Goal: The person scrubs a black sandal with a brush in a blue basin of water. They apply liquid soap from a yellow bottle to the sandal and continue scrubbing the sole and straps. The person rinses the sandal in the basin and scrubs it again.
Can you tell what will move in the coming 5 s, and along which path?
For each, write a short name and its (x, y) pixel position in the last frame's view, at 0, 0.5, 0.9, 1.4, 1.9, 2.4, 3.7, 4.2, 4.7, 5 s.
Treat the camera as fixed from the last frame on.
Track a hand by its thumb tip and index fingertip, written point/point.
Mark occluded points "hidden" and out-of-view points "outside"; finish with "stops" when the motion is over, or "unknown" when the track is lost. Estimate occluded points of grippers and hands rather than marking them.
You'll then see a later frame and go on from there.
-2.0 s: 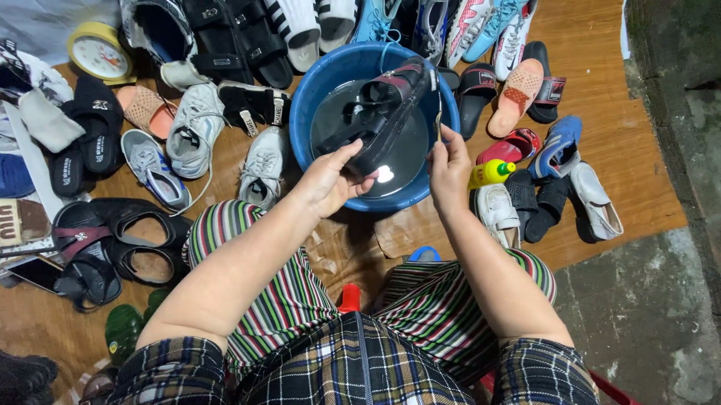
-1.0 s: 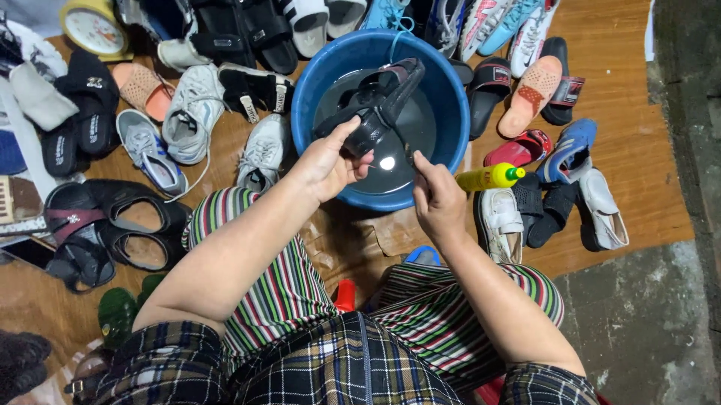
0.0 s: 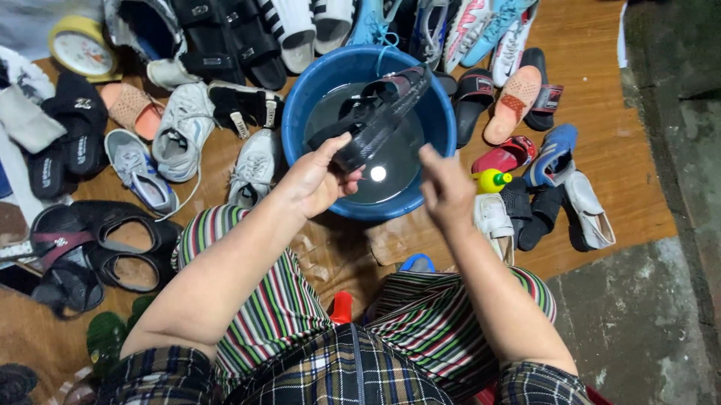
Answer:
black sandal with maroon strap: (373, 115) (385, 121) (390, 126) (393, 131) (388, 120) (388, 129) (379, 117) (374, 108) (396, 135) (395, 132)
thin dark scrubbing brush: (415, 137) (427, 133) (462, 119) (481, 116) (475, 128) (466, 125) (446, 136) (406, 138) (401, 170) (399, 187)
left hand: (351, 132)/(356, 155) (351, 139)/(354, 161) (344, 145)/(346, 165) (341, 155)/(342, 166) (342, 161)/(339, 134) (342, 172)/(338, 134) (339, 171)/(327, 137) (354, 171)/(334, 140) (367, 191)/(352, 154) (368, 195)/(350, 154)
right hand: (429, 173)/(422, 148) (441, 171)/(440, 149) (467, 160)/(470, 141) (483, 152)/(488, 133) (480, 158)/(479, 138) (474, 155)/(472, 136) (462, 172)/(459, 147) (417, 178)/(410, 147) (411, 176)/(409, 165) (404, 175)/(406, 167)

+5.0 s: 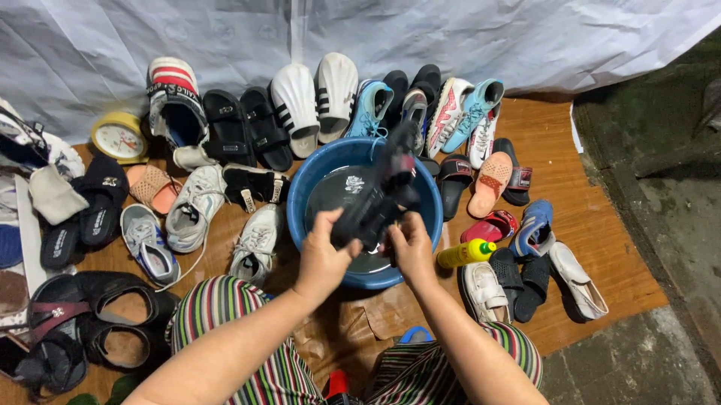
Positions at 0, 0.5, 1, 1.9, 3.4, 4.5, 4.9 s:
black sandal with maroon strap: (381, 191) (382, 196) (361, 179) (371, 159) (347, 151) (367, 167) (354, 149)
thin dark scrubbing brush: (388, 239) (381, 227) (373, 215) (375, 221) (360, 200) (363, 231) (365, 205)
left hand: (360, 246)/(343, 211) (358, 244)/(343, 209) (343, 231)/(324, 204) (354, 217)/(334, 188) (326, 196)/(309, 177) (344, 213)/(328, 180) (322, 185)/(309, 168)
right hand: (392, 227)/(393, 220) (394, 233)/(398, 224) (363, 239)/(370, 216) (365, 228)/(373, 204) (364, 229)/(365, 200) (348, 238)/(357, 239) (368, 222)/(373, 213)

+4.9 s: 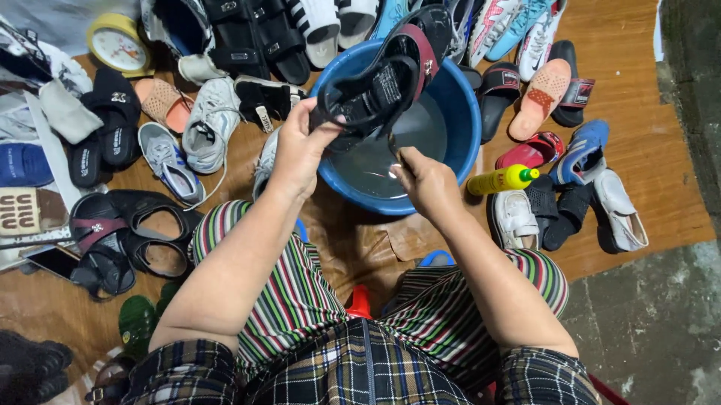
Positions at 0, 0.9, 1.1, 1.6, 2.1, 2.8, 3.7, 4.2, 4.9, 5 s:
black sandal with maroon strap: (385, 79) (348, 83) (355, 83) (366, 80) (393, 94) (388, 87) (371, 77) (365, 75) (371, 81) (385, 87)
thin dark scrubbing brush: (393, 146) (387, 152) (374, 165) (390, 148) (392, 156) (396, 149) (380, 152) (387, 153) (385, 158) (394, 155)
left hand: (347, 122)/(333, 101) (323, 110)/(319, 110) (323, 111)/(318, 107) (328, 106)/(325, 105) (358, 133)/(354, 110) (354, 153)/(358, 100) (362, 146)/(346, 95) (370, 145)/(338, 91) (377, 151)/(344, 91) (387, 162)/(359, 103)
right hand: (396, 166)/(402, 156) (401, 178)/(400, 159) (395, 187)/(391, 165) (401, 176)/(406, 167) (399, 184)/(401, 162) (409, 175)/(405, 152) (395, 179)/(392, 156) (387, 182)/(382, 175) (386, 177)/(376, 180) (394, 161)/(384, 168)

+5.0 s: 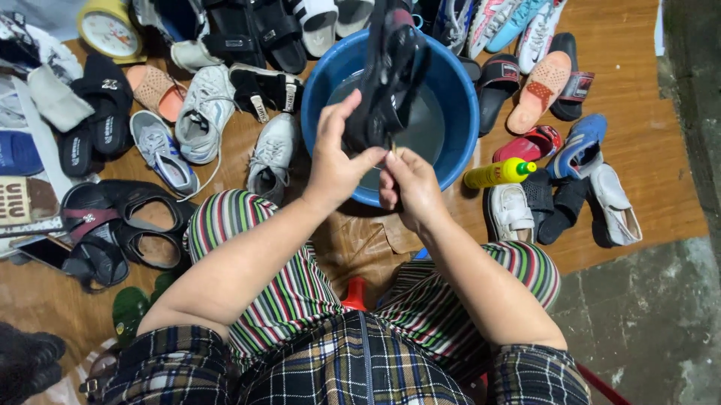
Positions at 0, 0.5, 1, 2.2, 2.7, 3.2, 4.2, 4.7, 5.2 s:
black sandal with maroon strap: (385, 77) (361, 62) (352, 57) (378, 86) (381, 96) (381, 115) (379, 121) (375, 121) (367, 110)
thin dark scrubbing brush: (392, 146) (374, 155) (379, 141) (397, 133) (395, 137) (397, 143) (400, 139) (418, 114) (397, 141)
left hand: (386, 152)/(359, 93) (362, 128)/(334, 81) (338, 114)/(319, 74) (343, 124)/(337, 97) (353, 130)/(344, 103) (363, 140)/(359, 121) (361, 147)/(359, 122) (349, 147)/(355, 110) (331, 134)/(338, 91)
right hand: (393, 152)/(382, 159) (377, 190)/(376, 201) (384, 176)/(383, 185) (397, 156)/(397, 164) (396, 157)/(399, 164) (394, 158)/(403, 161) (400, 151)/(410, 154) (425, 141)/(433, 146) (404, 164)/(415, 168)

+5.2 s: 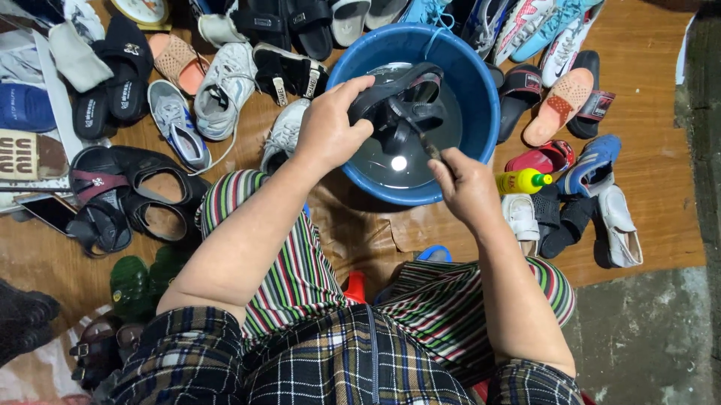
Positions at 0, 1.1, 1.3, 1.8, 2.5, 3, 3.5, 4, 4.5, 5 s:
black sandal with maroon strap: (400, 104) (372, 136) (368, 143) (386, 101) (409, 96) (406, 97) (409, 97) (394, 70) (396, 81) (397, 87)
thin dark scrubbing brush: (424, 139) (408, 156) (407, 157) (407, 126) (444, 114) (431, 122) (459, 110) (453, 114) (428, 119) (452, 121)
left hand: (360, 123)/(373, 80) (357, 125)/(350, 111) (359, 131)/(349, 116) (360, 98)/(362, 85) (375, 105)/(375, 69) (371, 108)/(375, 71) (379, 103)/(376, 69) (374, 79)/(352, 78) (377, 77)/(375, 100) (376, 79)/(374, 102)
right hand: (428, 164)/(438, 169) (445, 162)/(446, 166) (409, 166)/(409, 162) (417, 145)/(416, 133) (446, 134)/(447, 127) (436, 141)/(435, 129) (464, 133)/(465, 127) (455, 139)/(453, 133) (429, 144)/(431, 131) (447, 141)/(451, 131)

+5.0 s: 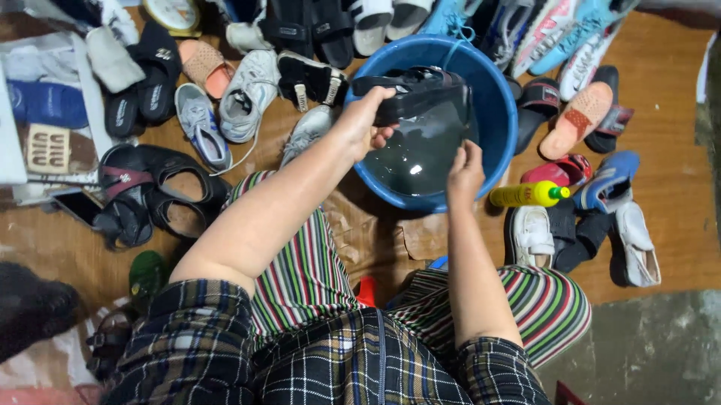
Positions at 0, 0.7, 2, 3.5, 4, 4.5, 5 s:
black sandal with maroon strap: (413, 96) (398, 89) (419, 88) (430, 72) (420, 77) (422, 78) (421, 72)
thin dark scrubbing brush: (466, 129) (445, 154) (474, 118) (436, 136) (431, 130) stops
left hand: (393, 89)/(390, 111) (393, 88)/(390, 105) (376, 77)/(386, 99) (401, 115)/(400, 81) (406, 115)/(399, 77) (411, 116)/(401, 76) (403, 110)/(395, 71)
right hand: (461, 149)/(465, 140) (446, 159)/(445, 155) (472, 142)/(472, 132) (449, 160)/(446, 147) (439, 155)/(436, 138) stops

